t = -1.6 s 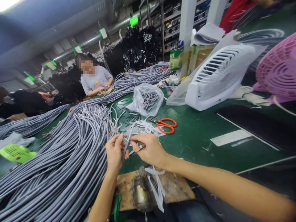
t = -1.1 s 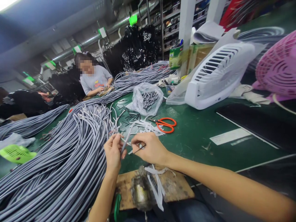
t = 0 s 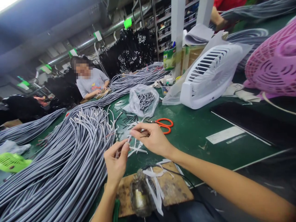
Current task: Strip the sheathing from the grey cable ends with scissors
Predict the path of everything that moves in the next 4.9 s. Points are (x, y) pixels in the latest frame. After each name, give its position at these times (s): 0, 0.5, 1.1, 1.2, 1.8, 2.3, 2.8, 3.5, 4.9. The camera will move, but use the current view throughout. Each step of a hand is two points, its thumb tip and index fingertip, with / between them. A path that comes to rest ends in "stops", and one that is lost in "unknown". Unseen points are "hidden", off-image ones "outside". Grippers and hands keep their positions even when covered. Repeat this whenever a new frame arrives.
grey cable: (128, 142) (121, 143) (122, 142) (123, 141) (126, 145) (126, 143) (123, 141) (125, 138) (123, 140)
thin metal pick tool: (142, 134) (138, 144) (139, 144) (139, 145) (134, 143) (137, 141) (137, 137) (144, 127) (136, 152)
left hand: (129, 143)/(130, 142) (120, 141)/(124, 139) (124, 144)/(124, 140) (124, 146)/(124, 141) (123, 144)/(126, 148) (123, 145)/(126, 146) (120, 143)/(123, 146) (126, 145)/(128, 150) (121, 141)/(123, 139)
right hand: (131, 132)/(130, 136) (130, 142)/(128, 150) (132, 143)/(129, 149) (132, 143)/(129, 150) (133, 138)/(130, 140) (134, 139)/(132, 142) (135, 139)/(134, 142) (135, 132)/(131, 125) (125, 152)/(129, 160)

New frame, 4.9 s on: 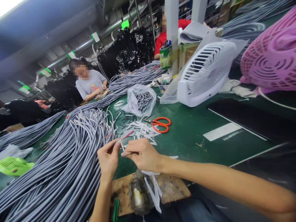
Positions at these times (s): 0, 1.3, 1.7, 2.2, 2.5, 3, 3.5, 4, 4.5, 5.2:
orange-handled scissors: (158, 124) (155, 127) (143, 126) (134, 153) (135, 153) (137, 137) (135, 141) (135, 141) (138, 134) (133, 149)
grey cable: (120, 141) (116, 140) (104, 144) (109, 149) (113, 150) (117, 149) (120, 149) (121, 143) (125, 147) (114, 143)
thin metal pick tool: (132, 153) (135, 159) (135, 159) (135, 159) (135, 159) (135, 159) (135, 159) (135, 159) (135, 159) hidden
left hand: (119, 142)/(121, 140) (116, 141)/(118, 135) (106, 148)/(104, 153) (112, 155)/(114, 164) (115, 154)/(119, 162) (119, 149)/(120, 146) (119, 142)/(121, 147) (121, 141)/(121, 141) (123, 148)/(124, 145) (114, 149)/(116, 152)
right hand: (123, 152)/(127, 160) (158, 127)/(155, 125) (137, 132)/(144, 130) (126, 161)/(135, 152) (124, 163)/(140, 151) (124, 146)/(135, 141) (124, 141)/(131, 140) (122, 144)/(131, 141) (124, 136)/(133, 134) (120, 151)/(133, 148)

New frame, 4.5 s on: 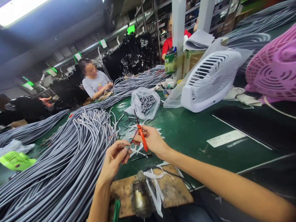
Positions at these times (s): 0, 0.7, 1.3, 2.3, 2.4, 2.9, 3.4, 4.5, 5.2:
orange-handled scissors: (142, 135) (136, 150) (138, 153) (162, 133) stops
grey cable: (129, 147) (119, 142) (119, 145) hidden hidden hidden hidden hidden hidden
grey cable: hidden hidden hidden (115, 163) (115, 163) (104, 182) (113, 208) (112, 188) (142, 123)
left hand: (127, 148)/(128, 145) (119, 148)/(120, 152) (121, 149)/(119, 152) outside outside/(118, 221) (102, 191)/(107, 184) (108, 219)/(115, 207) (98, 179)/(99, 177) (140, 132)/(140, 131)
right hand: (129, 136)/(137, 135) (124, 150)/(136, 149) (126, 152)/(138, 151) (145, 157)/(141, 161) (145, 157)/(139, 158) (135, 151)/(138, 154) (134, 153)/(132, 154) (135, 140)/(136, 144) (148, 117)/(145, 118)

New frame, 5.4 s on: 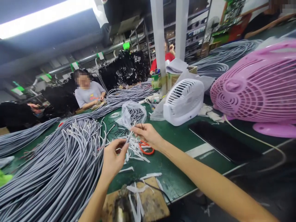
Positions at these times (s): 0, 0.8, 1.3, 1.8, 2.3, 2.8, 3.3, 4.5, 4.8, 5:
grey cable: (128, 139) (123, 142) (125, 144) (124, 145) (124, 142) (124, 144) (126, 147) (124, 142) (126, 143) (125, 145)
thin metal pick tool: (141, 128) (136, 142) (136, 147) (135, 150) (135, 149) (135, 148) (136, 149) (136, 146) (136, 147) (135, 151)
left hand: (128, 144)/(129, 143) (122, 146)/(124, 142) (124, 149)/(125, 143) (123, 148)/(126, 145) (122, 144)/(124, 145) (123, 146)/(123, 145) (125, 148)/(126, 147) (121, 146)/(125, 151) (123, 147)/(126, 150) (121, 147)/(125, 153)
right hand: (131, 128)/(134, 132) (131, 137)/(130, 144) (128, 143)/(130, 150) (128, 145)/(129, 152) unknown

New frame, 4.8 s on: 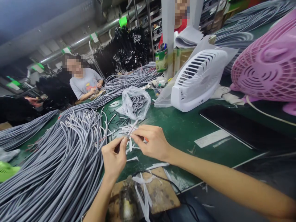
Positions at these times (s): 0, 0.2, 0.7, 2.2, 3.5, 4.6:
grey cable: (129, 134) (128, 137) (120, 134) (123, 134) (124, 140) (126, 139)
thin metal pick tool: (141, 139) (141, 143) (138, 139) (141, 127) (148, 121) (140, 136)
left hand: (126, 139)/(130, 142) (124, 139)/(128, 145) (121, 136)/(122, 144) (124, 139)/(123, 141) (123, 142)/(127, 141) (122, 143)/(126, 142)
right hand: (132, 134)/(133, 140) (132, 140)/(131, 144) (130, 134)/(131, 140) (132, 126)/(136, 131) (139, 117)/(143, 120) (132, 134)/(135, 139)

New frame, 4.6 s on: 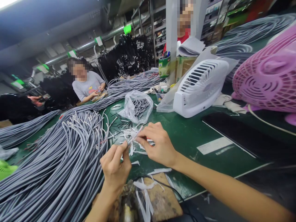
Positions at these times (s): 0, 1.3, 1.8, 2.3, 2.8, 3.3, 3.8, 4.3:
grey cable: (129, 142) (135, 139) (119, 135) (130, 147) (127, 143) (130, 140) (131, 141) (133, 143)
thin metal pick tool: (143, 139) hidden (140, 135) (140, 137) (140, 139) (153, 135) (141, 140) (148, 137)
left hand: (125, 145)/(130, 145) (131, 144)/(129, 141) (117, 138)/(116, 139) (123, 138)/(121, 141) (121, 137)/(118, 136) (130, 143)/(131, 139) (132, 145)/(132, 139) (134, 146)/(135, 142)
right hand: (136, 136)/(139, 142) (155, 115)/(154, 122) (129, 142)/(134, 127) (128, 146)/(132, 132) (130, 143)/(132, 134) (141, 129)/(146, 123) (136, 138)/(139, 139) (136, 135)/(140, 142)

